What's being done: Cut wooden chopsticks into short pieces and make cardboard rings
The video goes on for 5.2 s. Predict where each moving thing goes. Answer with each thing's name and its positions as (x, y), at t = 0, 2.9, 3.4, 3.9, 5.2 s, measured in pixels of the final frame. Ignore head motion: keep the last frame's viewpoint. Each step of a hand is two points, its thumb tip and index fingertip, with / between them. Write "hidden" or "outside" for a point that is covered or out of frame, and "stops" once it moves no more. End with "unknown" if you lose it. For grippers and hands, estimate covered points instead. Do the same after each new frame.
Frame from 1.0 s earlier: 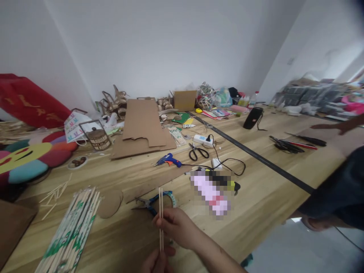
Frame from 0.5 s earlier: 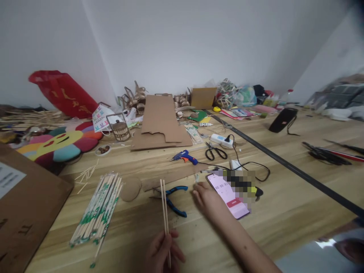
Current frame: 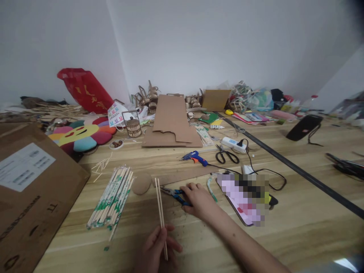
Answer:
blue-handled pliers: (177, 195) hidden hidden (207, 175) (201, 182)
wooden chopstick: (160, 214) hidden hidden (194, 189) (176, 185)
wooden chopstick: (163, 214) (172, 192) stops

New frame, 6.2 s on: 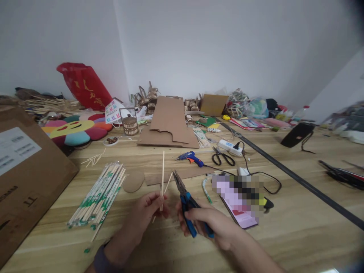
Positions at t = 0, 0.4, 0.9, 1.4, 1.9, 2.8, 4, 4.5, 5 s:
blue-handled pliers: (187, 202) (187, 222) (181, 221) (180, 221) (180, 221) (181, 221) (182, 224) (186, 210) (173, 200)
wooden chopstick: (163, 180) (169, 191) (174, 197) (175, 200) (177, 199) (178, 198) (178, 197) (157, 172) (188, 186)
short wooden stick piece: (161, 199) (164, 212) (164, 222) (165, 223) (166, 224) (166, 224) hidden hidden hidden
left hand: (168, 195)/(168, 201) (171, 206)/(171, 216) (174, 216)/(171, 232) (174, 218)/(172, 233) (175, 220)/(174, 235) (175, 220)/(174, 235) (172, 213)/(174, 229) (156, 193)/(160, 203) (162, 207)/(167, 209)
right hand: (184, 216)/(178, 209) (194, 241)/(180, 234) (189, 243)/(176, 234) (189, 244)/(177, 234) (190, 246)/(180, 238) (191, 247)/(180, 236) (189, 247)/(176, 233) (180, 220)/(179, 217) (174, 204)/(172, 204)

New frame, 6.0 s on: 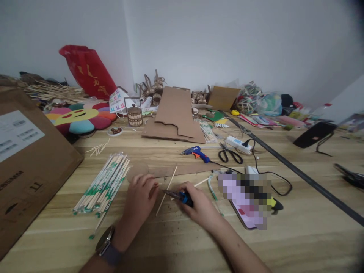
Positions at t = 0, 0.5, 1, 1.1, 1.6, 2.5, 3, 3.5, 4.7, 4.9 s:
blue-handled pliers: (180, 196) (178, 201) (173, 215) (172, 221) (178, 202) (192, 195) (196, 218) (188, 218) stops
wooden chopstick: (199, 184) (198, 184) (190, 189) (189, 189) (164, 179) (171, 188) (178, 198) (183, 206) (183, 201) (183, 200)
short wooden stick piece: hidden hidden hidden hidden hidden (170, 207) (173, 215) (175, 223) (174, 219) (174, 216)
short wooden stick piece: (158, 186) (147, 195) stops
left hand: (156, 184)/(158, 185) (152, 175)/(155, 174) (176, 210)/(178, 211) (177, 212)/(180, 215) (172, 197)/(172, 195) (176, 202)/(174, 207) (179, 212)/(181, 219) (182, 221)/(184, 228) (181, 218)/(178, 227) (179, 214)/(179, 222)
right hand: (184, 204)/(178, 194) (186, 208)/(175, 197) (179, 219)/(166, 195) (178, 222)/(163, 198) (170, 212)/(173, 184) (187, 203)/(183, 197) (197, 240)/(197, 235) (195, 239)/(197, 236) (186, 231)/(187, 230) (188, 234)/(188, 229)

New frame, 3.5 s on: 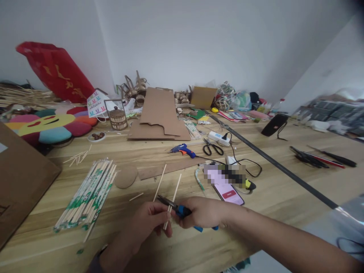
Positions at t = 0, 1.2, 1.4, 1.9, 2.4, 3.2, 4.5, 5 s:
blue-handled pliers: (179, 210) (177, 207) (178, 208) (177, 206) (173, 201) (165, 189) (166, 204) (166, 203)
wooden chopstick: (173, 200) (173, 196) (173, 194) (175, 192) (173, 187) (178, 182) (174, 188) (164, 194)
short wooden stick piece: (167, 218) (165, 213) (166, 211) (167, 209) hidden hidden hidden hidden
left hand: (173, 214)/(176, 220) (172, 212)/(170, 220) (170, 208)/(171, 216) (173, 207)/(171, 218) (169, 201)/(165, 215) (152, 198)/(158, 199) (156, 208)/(165, 204) (163, 203)/(166, 203)
right hand: (186, 228)/(188, 225) (178, 222)/(179, 221) (180, 224)/(180, 220) (179, 221)/(179, 219) (174, 215)/(171, 213) (167, 196)/(166, 193) (172, 211)/(158, 191) (171, 206)/(161, 183)

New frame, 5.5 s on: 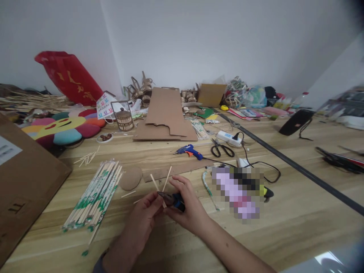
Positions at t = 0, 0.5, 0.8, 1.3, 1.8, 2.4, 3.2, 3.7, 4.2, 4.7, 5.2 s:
blue-handled pliers: (173, 201) (173, 208) (167, 204) (185, 202) (190, 212) (181, 212) (176, 206) (168, 201) stops
wooden chopstick: (158, 189) (161, 193) (153, 189) (159, 194) (164, 202) (169, 208) (164, 202) (159, 193) (159, 194) (161, 194) (160, 189)
short wooden stick piece: hidden (166, 203) (159, 198) (158, 205) (162, 214) (165, 221) (160, 215) (154, 206) (154, 206) (156, 205) (154, 202)
left hand: (167, 196)/(167, 197) (168, 200)/(168, 204) (163, 195)/(163, 197) (166, 200)/(166, 204) (170, 208)/(170, 211) (173, 215)/(174, 219) (169, 211)/(168, 216) (162, 203)/(159, 213) (163, 200)/(161, 210) (164, 199)/(165, 207) (162, 197)/(162, 207)
right hand: (167, 209)/(168, 181) (164, 220)/(165, 212) (169, 225)/(160, 211) (198, 221)/(187, 216) (206, 237)/(193, 229) (198, 235)/(186, 229) (189, 225)/(179, 219) (180, 215)/(166, 207) (182, 218)/(169, 210) (182, 220)/(169, 210) (177, 216)/(163, 202)

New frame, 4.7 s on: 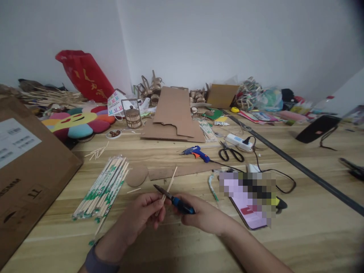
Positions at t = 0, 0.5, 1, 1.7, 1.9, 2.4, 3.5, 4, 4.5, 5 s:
blue-handled pliers: (176, 201) (174, 199) (183, 197) (189, 189) (175, 211) (178, 200) (163, 204) (163, 206) (171, 224) (171, 224)
wooden chopstick: (166, 193) (165, 189) (175, 193) (183, 197) hidden hidden hidden (144, 188) stops
wooden chopstick: (172, 178) (172, 178) (172, 178) (172, 178) (172, 178) (172, 178) (172, 178) (178, 179) (186, 182) (159, 179)
short wooden stick piece: (160, 205) (160, 201) hidden hidden hidden hidden hidden (147, 201) (147, 201) hidden
left hand: (169, 200)/(169, 208) (168, 197)/(166, 207) (168, 201)/(169, 210) (173, 201)/(171, 215) (175, 208)/(173, 215) (176, 200)/(176, 205) (145, 185)/(146, 190) (144, 180)/(146, 179) (179, 211)/(177, 227) (167, 191)/(167, 203)
right hand: (186, 222)/(173, 211) (181, 218)/(167, 202) (184, 200)/(177, 191) (180, 198)/(182, 200) (179, 217)/(173, 208) (172, 216)/(171, 187) (173, 202)/(166, 197) (168, 196)/(167, 196) (176, 203)/(176, 207) (178, 209)/(167, 206)

